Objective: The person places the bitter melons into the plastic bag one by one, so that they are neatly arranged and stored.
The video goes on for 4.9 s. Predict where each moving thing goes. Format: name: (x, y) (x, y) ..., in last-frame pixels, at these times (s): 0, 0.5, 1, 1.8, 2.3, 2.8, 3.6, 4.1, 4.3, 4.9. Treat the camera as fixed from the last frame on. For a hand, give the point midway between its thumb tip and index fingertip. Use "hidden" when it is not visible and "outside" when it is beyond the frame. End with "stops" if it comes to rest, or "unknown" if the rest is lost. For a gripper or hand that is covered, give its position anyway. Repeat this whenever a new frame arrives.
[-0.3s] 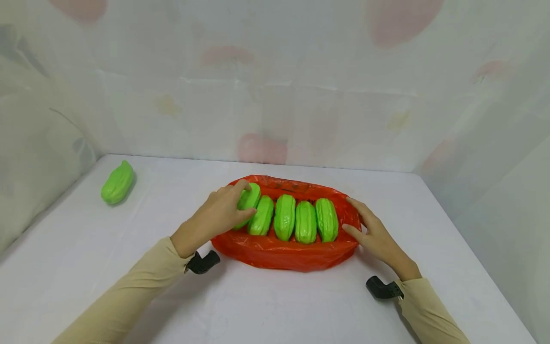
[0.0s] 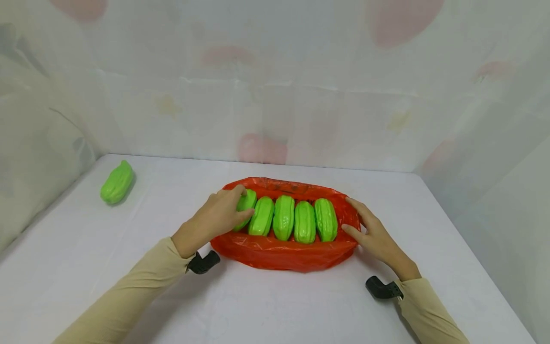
left hand: (242, 205) (241, 208) (239, 204) (217, 187) (200, 184) (184, 181) (156, 179) (140, 177) (135, 176) (119, 178)

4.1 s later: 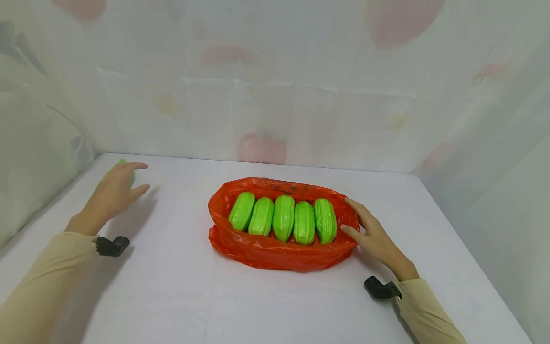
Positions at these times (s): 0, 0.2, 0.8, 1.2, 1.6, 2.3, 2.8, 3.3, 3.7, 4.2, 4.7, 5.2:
green bitter melon: (117, 181) (117, 181) (116, 180) (116, 180) (121, 180) (134, 183) (140, 185) (146, 182) (151, 182) (160, 179) (171, 176) hidden
left hand: (139, 176) (135, 175) (118, 177) (113, 180) (114, 181) (120, 185) (129, 186) (139, 183) (144, 183) (156, 180) (166, 178) unknown

